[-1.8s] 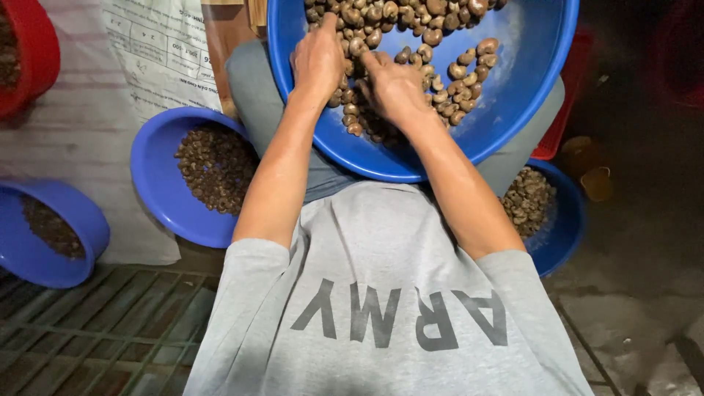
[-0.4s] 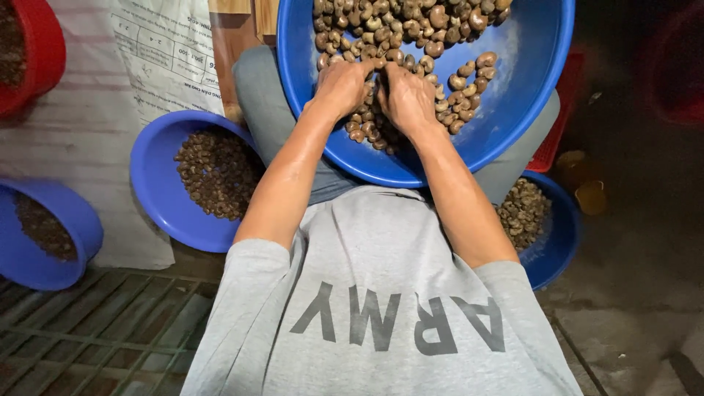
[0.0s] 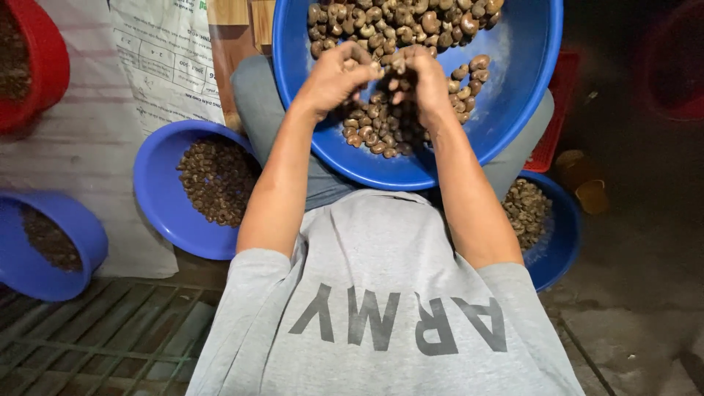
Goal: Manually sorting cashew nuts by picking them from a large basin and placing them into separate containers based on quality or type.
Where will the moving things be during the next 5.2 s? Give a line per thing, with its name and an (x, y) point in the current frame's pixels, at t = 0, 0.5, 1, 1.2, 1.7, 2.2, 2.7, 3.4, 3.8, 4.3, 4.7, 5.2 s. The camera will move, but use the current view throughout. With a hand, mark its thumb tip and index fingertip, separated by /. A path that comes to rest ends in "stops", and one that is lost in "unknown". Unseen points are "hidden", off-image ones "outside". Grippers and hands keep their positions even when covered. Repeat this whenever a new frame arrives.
handful of cashew nuts: (357, 68) (321, 55) (309, 62) (303, 65) (288, 74) (264, 76) (258, 73) (272, 71) (273, 72) (287, 67) (317, 64) (330, 58)
left hand: (376, 75)/(371, 69) (340, 29)/(342, 27) (333, 55)/(331, 46) (334, 59)/(337, 52) (281, 45)/(293, 38) (257, 47)/(271, 44) (251, 45)/(263, 45) (265, 41)/(278, 40) (270, 42)/(281, 38) (285, 41)/(293, 39) (332, 50)/(334, 55) (337, 59)/(336, 62)
right hand: (407, 60)/(394, 59) (426, 37)/(422, 59) (420, 42)/(420, 52) (418, 43)/(419, 56) (375, 66)/(377, 67) (329, 55)/(326, 26) (331, 69)/(325, 62) (335, 99)/(333, 88) (325, 89)/(331, 77) (347, 72)/(344, 73) (348, 66)/(362, 35) (360, 65)/(371, 77)

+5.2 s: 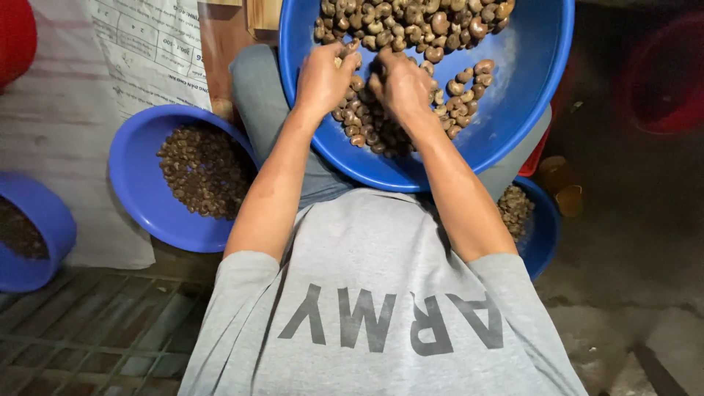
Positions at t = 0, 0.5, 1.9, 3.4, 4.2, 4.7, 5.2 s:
handful of cashew nuts: (347, 57) hidden (390, 89) (569, 185) hidden hidden hidden
left hand: (354, 58)/(352, 62) (349, 65)/(349, 57) (390, 66)/(383, 62) (344, 82)/(348, 78) unknown
right hand: (372, 66)/(382, 79) (400, 87)/(406, 72) (397, 72)/(384, 63) (604, 181)/(592, 163) (502, 224)/(495, 225) (550, 169)/(569, 164) (565, 124)/(591, 122)

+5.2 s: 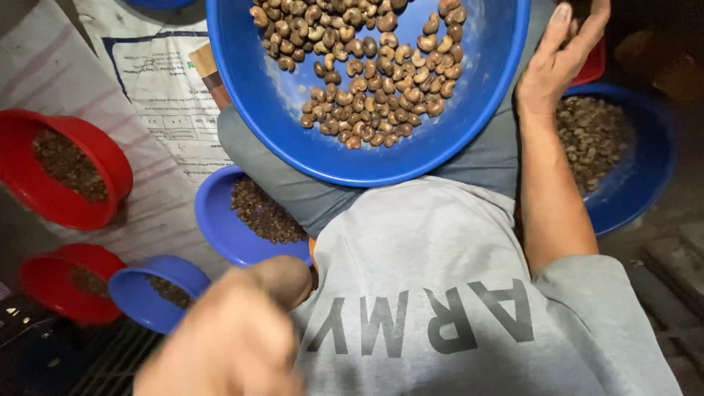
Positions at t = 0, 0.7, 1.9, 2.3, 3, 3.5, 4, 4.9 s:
left hand: outside (334, 62)/(328, 50) (333, 57)/(332, 49) (295, 41)/(305, 44) (310, 36)/(317, 39) (322, 59)/(329, 54) (336, 60)/(322, 36) (327, 55)/(319, 51)
right hand: (561, 16)/outside (554, 6)/outside (358, 72)/(358, 69) (356, 47)/(347, 32) (359, 24)/outside (364, 30)/(360, 13) (372, 27)/(380, 10) (350, 48)/(358, 44)

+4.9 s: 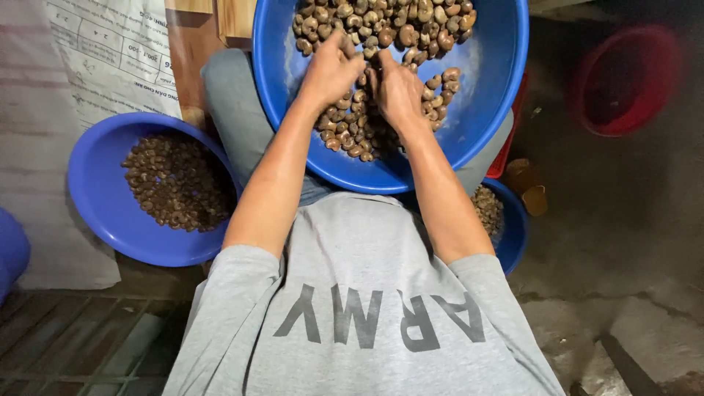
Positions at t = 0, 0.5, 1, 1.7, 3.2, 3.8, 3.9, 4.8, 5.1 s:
handful of cashew nuts: hidden (356, 52) (346, 56) (328, 63) hidden (327, 52) (330, 52) (413, 83) (412, 83)
left hand: (357, 64)/(350, 57) (371, 52)/(365, 56) (365, 65)/(359, 64) (333, 34)/(337, 31) (336, 76)/(339, 63) (320, 24)/(343, 19) (324, 22)/(335, 24) (336, 40)/(335, 28) (340, 68)/(324, 36)
right hand: (371, 69)/(380, 70) (389, 67)/(392, 69) (467, 52)/(450, 59) (419, 72)/(427, 70) (411, 45)/(407, 56) (358, 83)/(357, 69) (360, 87)/(358, 70) (430, 59)/(409, 61) (427, 56)/(416, 72)

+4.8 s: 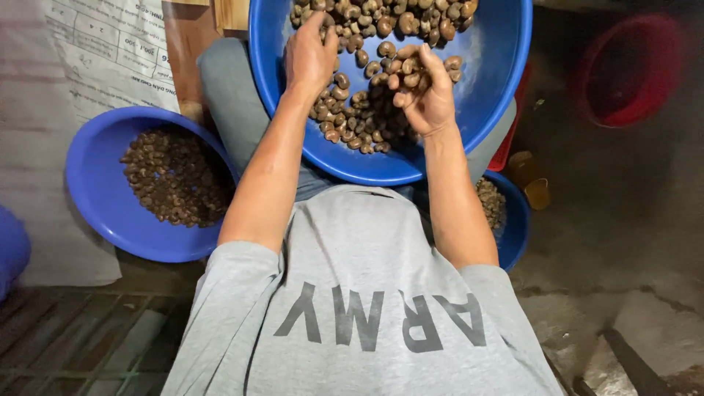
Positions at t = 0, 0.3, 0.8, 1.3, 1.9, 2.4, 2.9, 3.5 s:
handful of cashew nuts: (409, 75) (408, 75) (386, 83) (382, 88) (402, 91) (525, 182) (482, 228) hidden
left hand: (330, 31)/(328, 19) (335, 60)/(317, 27) (356, 55)/(344, 50) (392, 95)/(392, 75) (366, 67)/(360, 36) (356, 72)/(356, 58) (357, 80)/(355, 69) (375, 128)/(385, 96)
right hand: (426, 49)/(405, 52) (423, 46)/(412, 63) (400, 53)/(379, 69) (398, 60)/(370, 64) (422, 61)/(400, 66) (555, 174)/(540, 167) (494, 232)/(488, 224) (515, 144)/(545, 129)

